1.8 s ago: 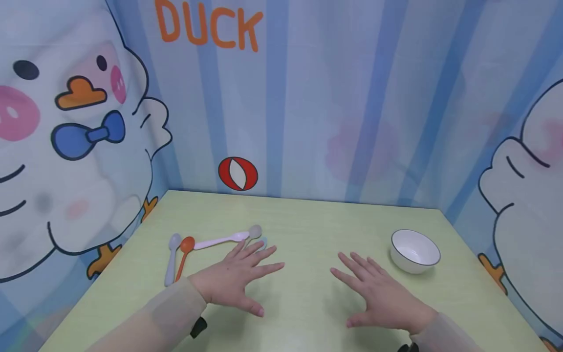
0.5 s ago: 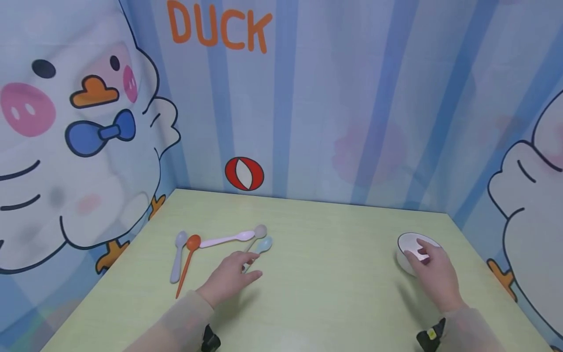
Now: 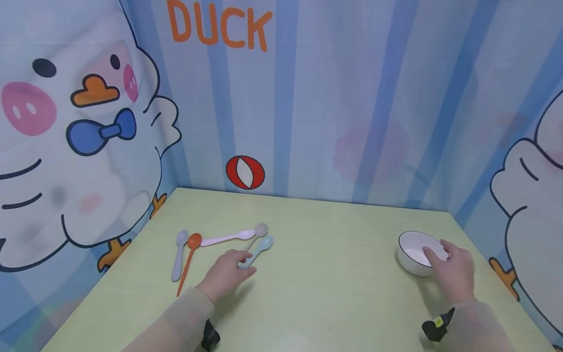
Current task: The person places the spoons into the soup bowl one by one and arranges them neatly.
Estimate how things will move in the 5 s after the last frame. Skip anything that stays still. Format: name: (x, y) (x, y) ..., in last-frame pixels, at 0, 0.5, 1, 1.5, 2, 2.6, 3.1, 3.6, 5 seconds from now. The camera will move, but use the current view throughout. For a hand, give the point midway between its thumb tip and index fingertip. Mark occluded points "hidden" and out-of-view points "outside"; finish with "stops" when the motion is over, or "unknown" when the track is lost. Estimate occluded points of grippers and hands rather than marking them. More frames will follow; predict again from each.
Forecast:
white bowl with black rim: (421, 253) (422, 253) (421, 254) (420, 254) (410, 254) (398, 254) (380, 253) (357, 254) hidden
light blue spoon: (255, 253) (255, 253) (254, 255) (254, 255) (257, 257) (264, 255) (267, 253) (272, 250) (271, 239)
left hand: (256, 256) (252, 256) (249, 258) (248, 260) (246, 264) (249, 260) (254, 260) (257, 254) (255, 239)

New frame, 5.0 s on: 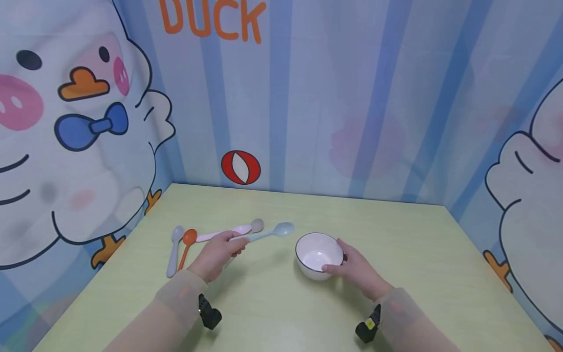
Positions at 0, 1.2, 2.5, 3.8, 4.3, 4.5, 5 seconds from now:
light blue spoon: (262, 235) (262, 237) (281, 236) (292, 242) (296, 244) stops
left hand: (251, 235) (256, 213) (269, 208) (287, 213) (293, 215) (294, 216) (287, 215)

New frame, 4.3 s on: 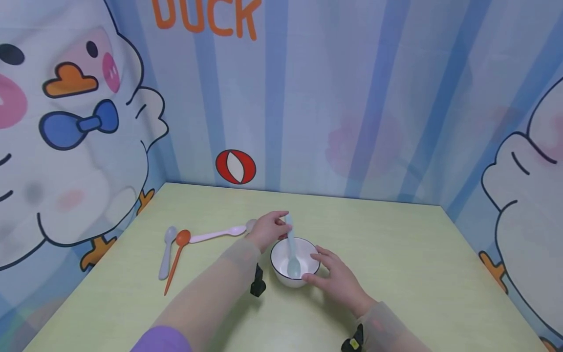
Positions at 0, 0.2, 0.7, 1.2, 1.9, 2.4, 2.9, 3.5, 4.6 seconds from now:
thin beige spoon: (248, 229) (248, 229) (248, 229) (248, 229) (248, 229) (248, 229) (248, 229) (248, 229) (240, 249)
left hand: (289, 216) (290, 216) (283, 215) (274, 216) (252, 219) (232, 220) (226, 227) (233, 235) (237, 247)

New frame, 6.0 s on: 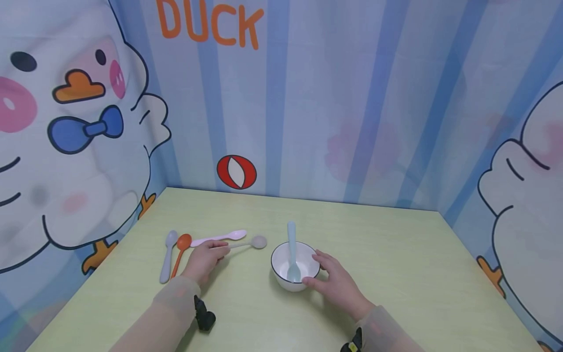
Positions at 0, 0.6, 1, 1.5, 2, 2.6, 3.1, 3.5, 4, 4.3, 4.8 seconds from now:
thin beige spoon: (238, 245) (238, 243) (239, 246) (237, 245) (237, 237) (242, 230) (252, 232) (264, 238) (266, 241) (267, 242) (273, 250)
left hand: (233, 240) (232, 237) (230, 236) (228, 233) (227, 224) (231, 216) (240, 217) (251, 222) (254, 224) (255, 226) (263, 229)

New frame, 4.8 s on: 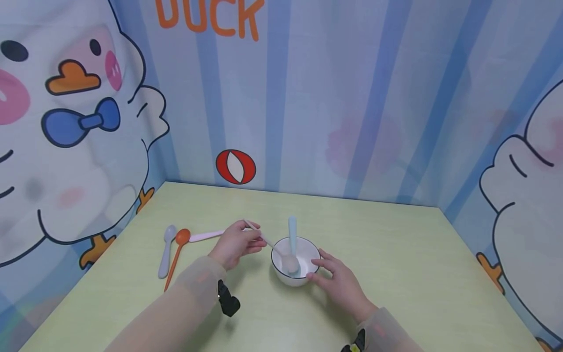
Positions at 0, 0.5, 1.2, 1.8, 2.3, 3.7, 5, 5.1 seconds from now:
thin beige spoon: (273, 246) (279, 249) (283, 247) (287, 245) stops
left hand: (262, 225) (271, 223) (279, 222) (285, 222) (288, 227) (243, 226) (186, 234) (185, 237)

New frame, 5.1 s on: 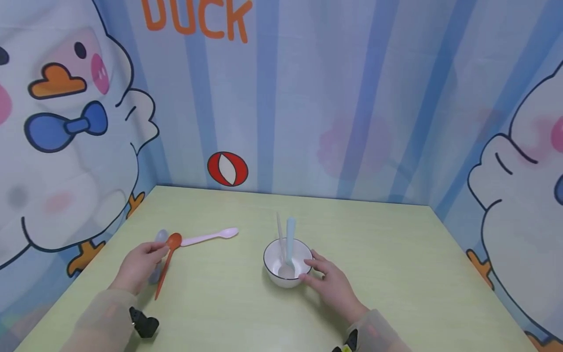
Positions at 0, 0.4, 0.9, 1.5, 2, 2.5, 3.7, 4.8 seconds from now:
orange spoon: (166, 264) (166, 264) (166, 264) (167, 263) (167, 263) hidden (153, 244) (149, 237)
left hand: (177, 241) (176, 254) (177, 262) (175, 267) (171, 273) unknown

